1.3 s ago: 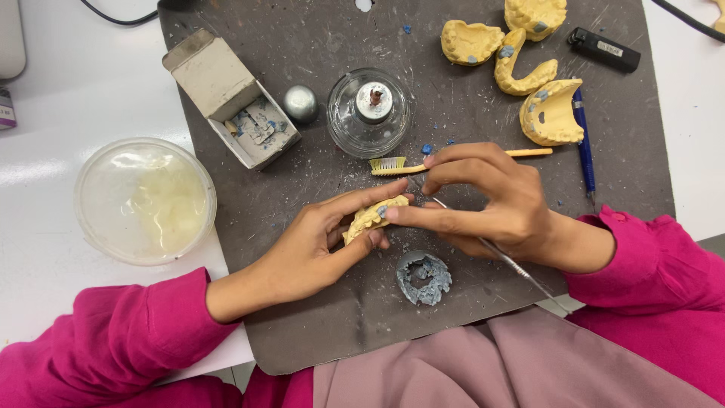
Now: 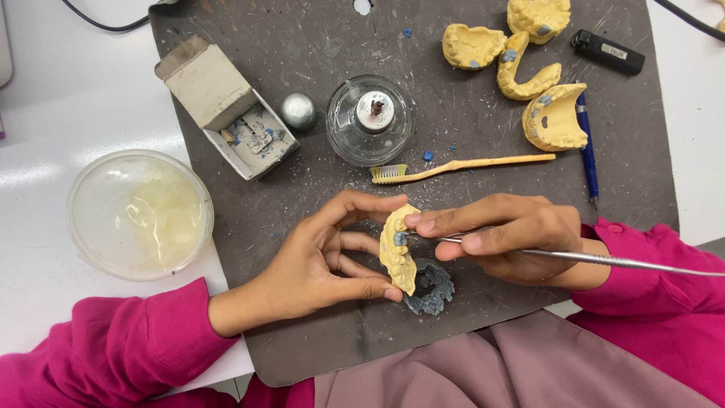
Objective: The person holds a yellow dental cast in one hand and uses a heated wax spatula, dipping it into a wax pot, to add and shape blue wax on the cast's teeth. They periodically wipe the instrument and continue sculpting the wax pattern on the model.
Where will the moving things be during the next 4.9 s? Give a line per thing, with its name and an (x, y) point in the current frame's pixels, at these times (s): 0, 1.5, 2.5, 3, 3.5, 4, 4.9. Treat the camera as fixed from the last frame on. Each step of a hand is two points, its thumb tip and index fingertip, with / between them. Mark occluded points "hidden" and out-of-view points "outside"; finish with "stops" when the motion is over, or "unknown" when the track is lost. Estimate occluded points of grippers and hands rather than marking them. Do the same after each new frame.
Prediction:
double-ended metal wax spatula: (566, 256) (561, 209) (566, 223) (563, 216) (560, 230) (564, 217) (575, 205)
left hand: (390, 288)/(399, 200) (378, 279)/(405, 192) stops
right hand: (451, 254)/(471, 236) (447, 229)/(475, 208) (439, 235)/(460, 221) (442, 226)/(468, 212) (441, 236)/(459, 225) (444, 231)/(465, 216) (449, 230)/(475, 209)

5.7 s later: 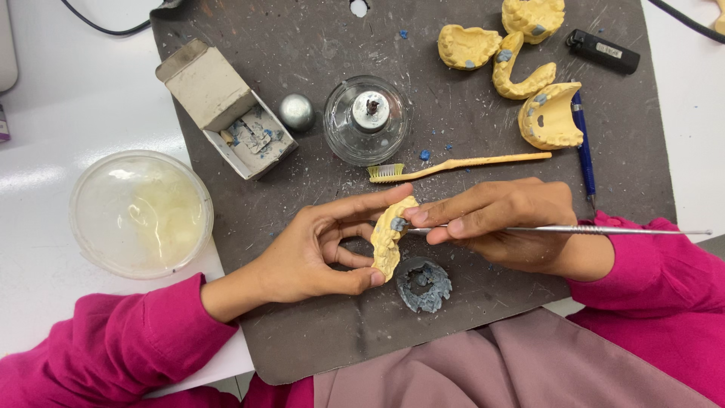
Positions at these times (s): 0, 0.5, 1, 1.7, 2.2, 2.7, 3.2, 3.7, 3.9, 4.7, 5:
yellow partial dental cast: (390, 238) (387, 238) (379, 227) (372, 221) (367, 227) (378, 215) (369, 217) (371, 229) (350, 192) (336, 189) (337, 190)
double-ended metal wax spatula: (557, 229) (553, 219) (483, 267) (558, 190) (509, 171) (478, 150) (474, 153) (476, 150) (473, 148) (469, 152) (474, 146)
small round pot of blue wax: (424, 286) (424, 286) (424, 286) (424, 286) (424, 286) (424, 286) (424, 286) (391, 240) (384, 208) (380, 218) (380, 218)
left hand: (379, 277)/(404, 191) (371, 274)/(401, 195) (367, 258)/(399, 185) (355, 252)/(398, 191) (381, 236)/(402, 205) (367, 250)/(395, 178) (380, 244)/(407, 187) (359, 272)/(366, 250) (357, 246)/(374, 216) (337, 220)/(347, 159) (336, 222)/(345, 160)
right hand: (438, 241)/(452, 224) (435, 232)/(452, 217) (430, 212)/(398, 220) (465, 175)/(497, 153) (487, 158)/(516, 138) (476, 160)/(489, 133) (471, 157)/(487, 131) (472, 156)/(487, 130) (469, 157)/(481, 131) (474, 162)/(486, 140) (477, 158)/(488, 133)

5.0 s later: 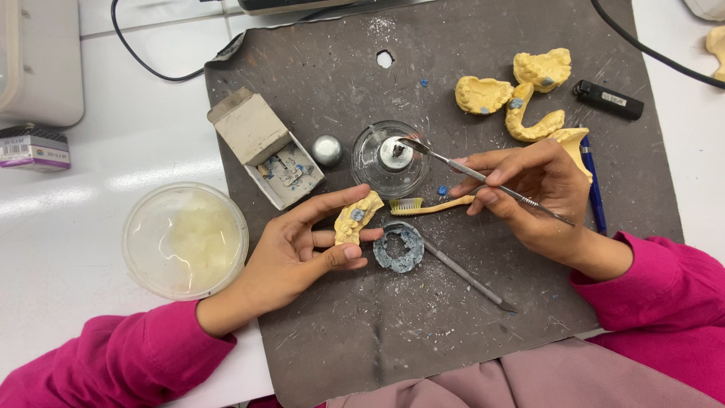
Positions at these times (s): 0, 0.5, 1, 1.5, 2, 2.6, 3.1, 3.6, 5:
yellow partial dental cast: (356, 218) (361, 221) (361, 225) (362, 225) (363, 223) (363, 222) (360, 221) (386, 255) (386, 251)
double-ended metal wax spatula: (487, 180) (489, 175) (484, 162) (465, 167) (461, 165) (460, 163) (492, 139) (524, 231) (521, 225)
left hand: (354, 248)/(364, 189) (356, 248)/(370, 197) (356, 253)/(371, 203) (358, 253)/(375, 201) (359, 251)/(373, 200) (361, 251)/(375, 198) (345, 261)/(366, 185) (371, 297)/(388, 218) (371, 283)/(390, 215)
right hand: (490, 191)/(500, 168) (494, 186)/(498, 164) (499, 150)/(476, 164) (474, 154)/(454, 173) (468, 153)/(448, 171) (475, 146)/(452, 167) (524, 132)/(495, 132) (491, 244)/(497, 219) (484, 229)/(469, 249)

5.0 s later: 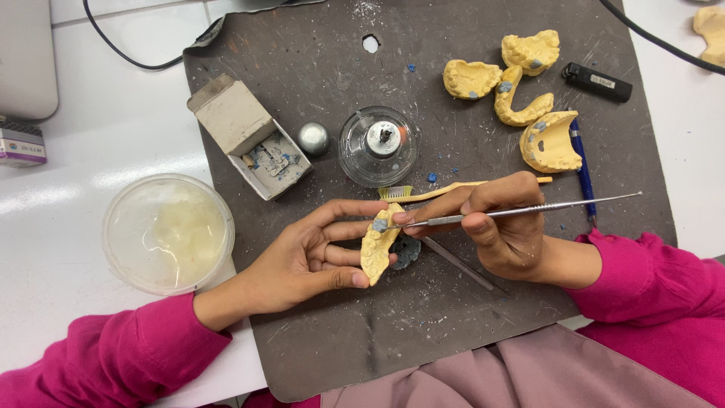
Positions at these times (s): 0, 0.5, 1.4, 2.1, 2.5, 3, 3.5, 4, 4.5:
right hand: (475, 216)/(461, 238) (474, 215)/(467, 236) (475, 212)/(463, 233) (478, 213)/(461, 236) (479, 211)/(463, 236) (475, 216)/(464, 236) (477, 214)/(464, 238) (482, 220)/(482, 240) (490, 224)/(487, 238)

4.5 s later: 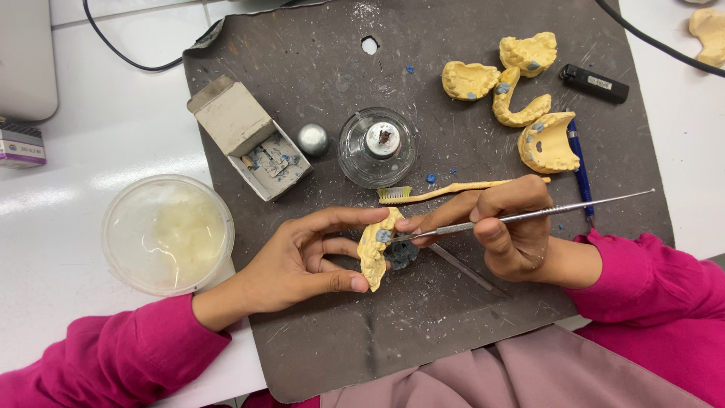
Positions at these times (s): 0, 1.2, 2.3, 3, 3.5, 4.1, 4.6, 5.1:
right hand: (488, 224)/(486, 238) (490, 226)/(490, 237) (485, 222)/(485, 236) (478, 223)/(480, 237) (482, 216)/(459, 237) (479, 218)/(458, 237) (479, 216)/(461, 237) (477, 218)/(466, 236)

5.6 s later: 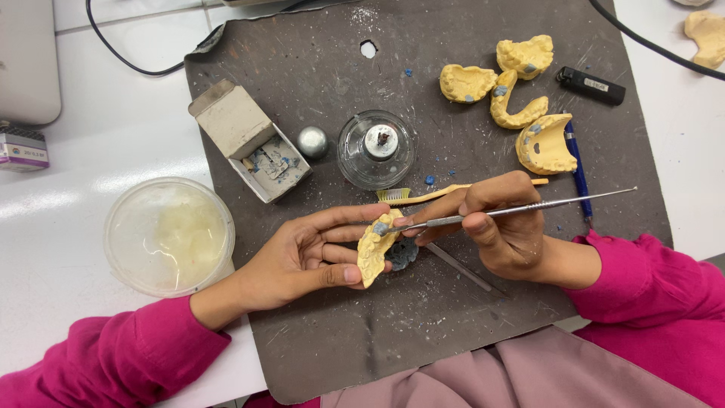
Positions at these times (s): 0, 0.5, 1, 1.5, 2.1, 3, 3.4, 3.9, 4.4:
double-ended metal wax spatula: (509, 210) (509, 210) (505, 210) (508, 209) (513, 209) (507, 273) (497, 259) (505, 268) (514, 280)
left hand: (357, 274)/(380, 210) (356, 272)/(381, 209) (356, 267)/(383, 207) (355, 269)/(383, 207) (353, 267)/(381, 207) (355, 278)/(375, 214) (360, 279)/(349, 199) (365, 284)/(373, 205) (366, 286)/(377, 207)
right hand: (476, 216)/(466, 230) (478, 217)/(469, 205) (475, 218)/(471, 202) (477, 216)/(472, 198) (479, 214)/(465, 215) (458, 261)/(492, 256) (439, 262)/(454, 246) (448, 263)/(465, 248) (444, 271)/(467, 260)

